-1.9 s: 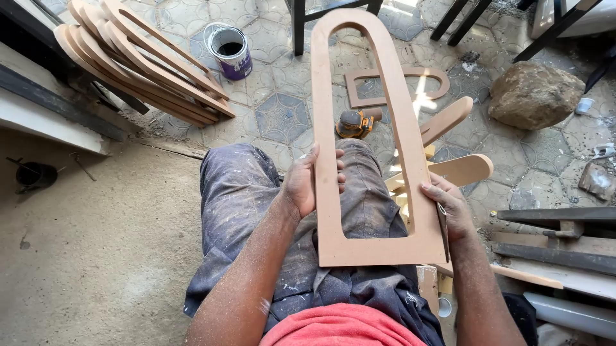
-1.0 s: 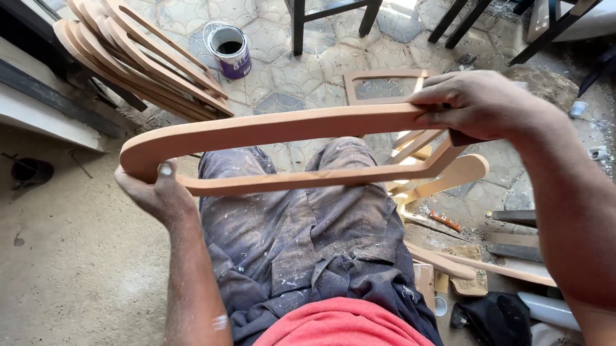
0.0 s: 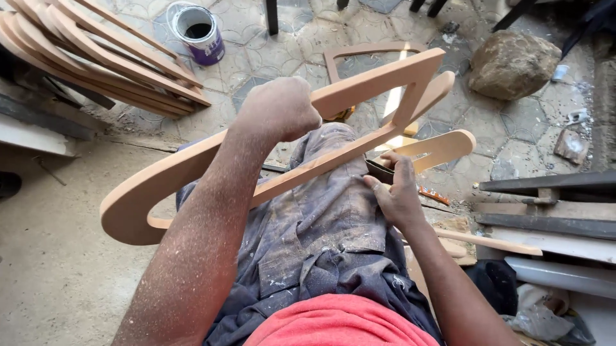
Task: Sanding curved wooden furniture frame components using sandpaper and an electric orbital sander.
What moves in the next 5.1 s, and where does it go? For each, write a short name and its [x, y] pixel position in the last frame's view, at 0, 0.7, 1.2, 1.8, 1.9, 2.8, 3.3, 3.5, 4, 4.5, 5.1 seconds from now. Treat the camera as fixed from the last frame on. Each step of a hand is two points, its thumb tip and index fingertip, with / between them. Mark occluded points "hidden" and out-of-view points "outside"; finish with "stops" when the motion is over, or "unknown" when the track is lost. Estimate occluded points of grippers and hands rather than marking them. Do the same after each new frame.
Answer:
long arched wooden frame: [274, 130] [274, 123] [278, 124] [287, 132] [285, 135] [293, 141] [292, 150] [288, 149] [293, 146] [291, 141] [275, 116]
folded piece of sandpaper: [380, 172] [396, 144] [311, 184] [310, 191] [362, 155] [322, 186] [349, 159] [350, 161] [347, 159] [357, 151] [329, 163]
left hand: [310, 122]/[300, 117] [327, 111]/[307, 104] [320, 110]/[308, 107] [327, 118]/[313, 120] [328, 120]/[312, 122] [337, 127]/[321, 130] [342, 133]/[324, 139] [339, 135]/[320, 138] [338, 130]/[322, 133] [334, 126]/[321, 124] [318, 106]/[296, 100]
right hand: [363, 181]/[382, 156] [392, 138]/[392, 118] [309, 193]/[306, 163] [331, 192]/[315, 174] [376, 155]/[361, 137] [333, 197]/[322, 182] [359, 171]/[355, 153] [364, 168]/[359, 154] [340, 170]/[329, 149] [367, 168]/[362, 149] [319, 166]/[333, 139]

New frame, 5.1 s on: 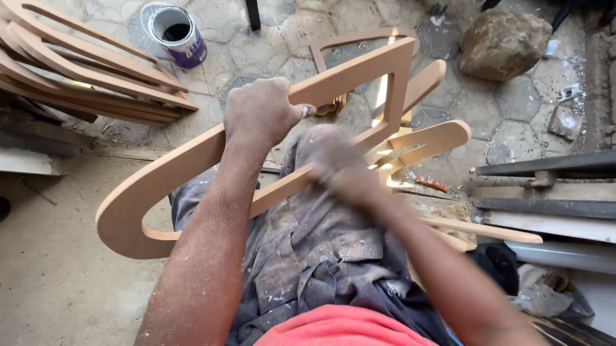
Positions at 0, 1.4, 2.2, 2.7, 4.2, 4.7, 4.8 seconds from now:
long arched wooden frame: [262, 125] [351, 107] [314, 79] [340, 94] [306, 75] [297, 71] [308, 71]
folded piece of sandpaper: [322, 165] [294, 176] [299, 158] [253, 184] [330, 109] [317, 128] [263, 166]
left hand: [305, 112]/[282, 106] [273, 167]/[256, 169] [239, 134]/[225, 153] [253, 147]/[232, 153] [233, 134]/[218, 152] [231, 128]/[218, 148] [239, 130]/[225, 146]
right hand: [312, 170]/[324, 140] [318, 183]/[298, 164] [302, 186]/[300, 146] [253, 223]/[252, 179] [327, 101]/[329, 94] [303, 139]/[308, 118] [250, 155]/[268, 154]

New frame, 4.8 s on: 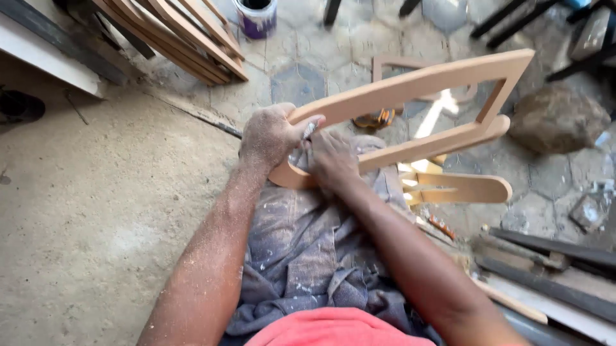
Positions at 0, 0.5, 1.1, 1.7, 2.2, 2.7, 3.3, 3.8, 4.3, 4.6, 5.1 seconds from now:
long arched wooden frame: [409, 86] [426, 88] [422, 88] [388, 68] [378, 68] [378, 68] [400, 70] [426, 93] [469, 101] [475, 93] [483, 102]
folded piece of sandpaper: [308, 159] [326, 153] [378, 147] [333, 150] [302, 167] [304, 176] [316, 162] hidden hidden hidden hidden
left hand: [318, 121]/[297, 132] [325, 133]/[297, 139] [320, 133]/[300, 146] [298, 113]/[290, 135] [295, 116]/[285, 142] [294, 119]/[287, 144] [321, 118]/[307, 131] [360, 131]/[334, 138] [383, 150]/[352, 152] [379, 143]/[353, 148] [388, 152]/[361, 153]
right hand: [300, 145]/[315, 149] [312, 172]/[327, 153] [372, 132]/[378, 140] [333, 146]/[336, 149] [300, 153]/[305, 152] [302, 158]/[312, 163] [327, 146]/[323, 155] [370, 138]/[367, 137] [355, 164]/[352, 153] [344, 175]/[342, 161] [344, 133]/[347, 134]

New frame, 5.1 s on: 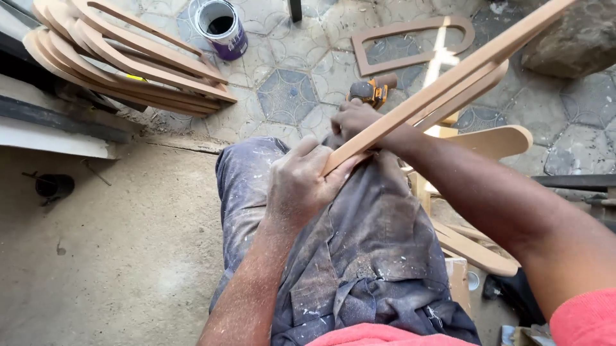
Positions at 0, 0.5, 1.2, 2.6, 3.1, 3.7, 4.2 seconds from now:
long arched wooden frame: [443, 85] [484, 99] [394, 57] [333, 55] [332, 61] [335, 60] [331, 66]
folded piece of sandpaper: hidden hidden [313, 179] [313, 144] [301, 153] [309, 165] [311, 165]
left hand: [355, 161]/[329, 167] [376, 163]/[351, 166] [323, 139]/[309, 153] [282, 139]/[296, 148] stops
right hand: [335, 133]/[339, 134] [314, 146]/[310, 148] [310, 137]/[315, 139] [322, 105]/[313, 110] [319, 107]/[322, 105] [328, 106]/[337, 110] [335, 103]/[319, 117]

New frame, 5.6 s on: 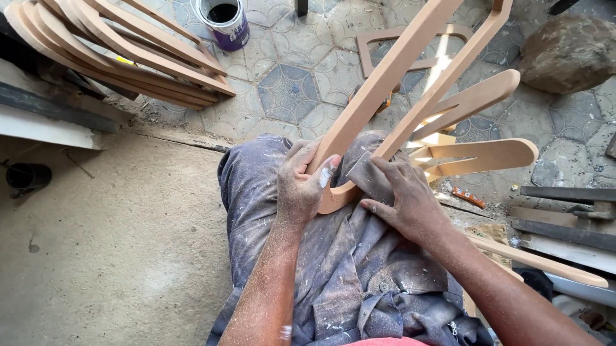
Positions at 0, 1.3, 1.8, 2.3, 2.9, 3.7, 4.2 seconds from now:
long arched wooden frame: [387, 77] [424, 100] [421, 95] [410, 99] [415, 111] [407, 111] [406, 108]
folded piece of sandpaper: [371, 178] hidden hidden [350, 189] [351, 188] [353, 187] [364, 184]
left hand: [341, 160]/[330, 138] [373, 168]/[368, 148] [374, 163]/[366, 146] [363, 162]/[357, 147] [378, 165]/[367, 148] [377, 159]/[368, 148] [382, 146]/[372, 135]
right hand: [364, 204]/[373, 159] [356, 199]/[372, 200] [362, 197]/[364, 204] [347, 207]/[342, 209] [376, 147]/[383, 142] [359, 207]/[354, 209] [364, 211]/[360, 182]

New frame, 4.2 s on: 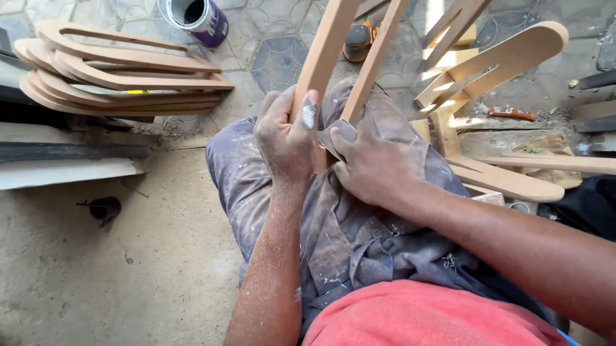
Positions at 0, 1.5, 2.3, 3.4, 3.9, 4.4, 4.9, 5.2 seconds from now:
long arched wooden frame: [327, 46] [304, 3] [269, 25] [241, 135] [240, 116] [268, 162] [254, 151] [262, 145]
folded piece of sandpaper: [335, 137] [333, 59] [385, 103] [345, 122] [322, 149] [321, 155] [319, 159] hidden
left hand: [315, 95]/[307, 87] [312, 139]/[320, 127] [295, 39]/outside [296, 85]/[275, 97] [295, 67]/[277, 82] [322, 99]/[321, 116] [324, 98]/[300, 107] [331, 90]/[309, 97]
right hand: [340, 164]/[333, 136] [301, 105]/[307, 68] [396, 94]/[361, 88] [341, 137]/[344, 143] [323, 156]/[315, 156] [350, 128]/[360, 128] [333, 184]/[304, 155] [324, 174]/[288, 162]

